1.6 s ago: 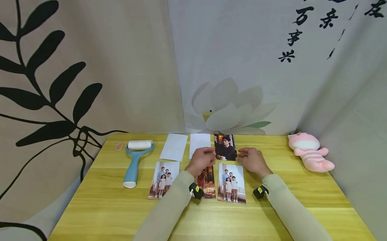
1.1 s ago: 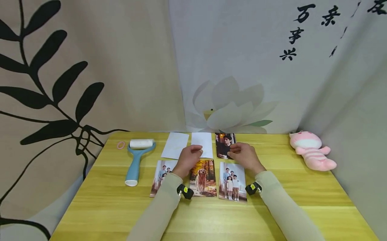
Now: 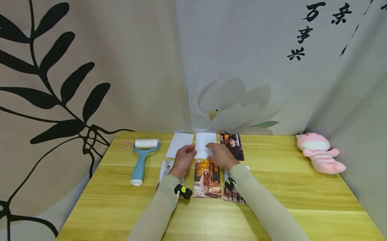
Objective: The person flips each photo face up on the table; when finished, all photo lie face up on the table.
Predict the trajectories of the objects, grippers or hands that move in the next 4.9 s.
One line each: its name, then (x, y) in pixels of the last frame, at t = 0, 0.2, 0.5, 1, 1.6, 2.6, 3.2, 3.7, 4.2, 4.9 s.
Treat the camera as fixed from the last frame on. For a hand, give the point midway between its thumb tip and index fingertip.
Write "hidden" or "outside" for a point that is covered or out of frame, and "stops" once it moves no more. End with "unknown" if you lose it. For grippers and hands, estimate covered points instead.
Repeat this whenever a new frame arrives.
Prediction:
left hand: (192, 148) (192, 147) (192, 147) (194, 147) (196, 145) (206, 152) (187, 151) (190, 152) stops

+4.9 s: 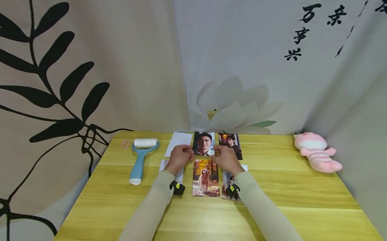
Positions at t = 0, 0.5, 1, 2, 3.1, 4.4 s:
left hand: (189, 149) (190, 151) (187, 150) (166, 145) (166, 147) (166, 142)
right hand: (207, 152) (208, 152) (207, 151) (177, 149) stops

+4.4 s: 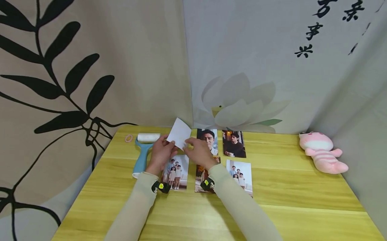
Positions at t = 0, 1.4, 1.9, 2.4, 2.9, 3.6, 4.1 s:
golden retriever photo: (179, 134) (204, 140) (202, 141) (199, 140) (196, 137) (185, 135) (180, 138)
left hand: (170, 138) (205, 156) (198, 150) (185, 148) (180, 145) (170, 144) (166, 145)
right hand: (180, 144) (204, 149) (206, 148) (202, 149) (202, 143) (191, 144) (185, 145)

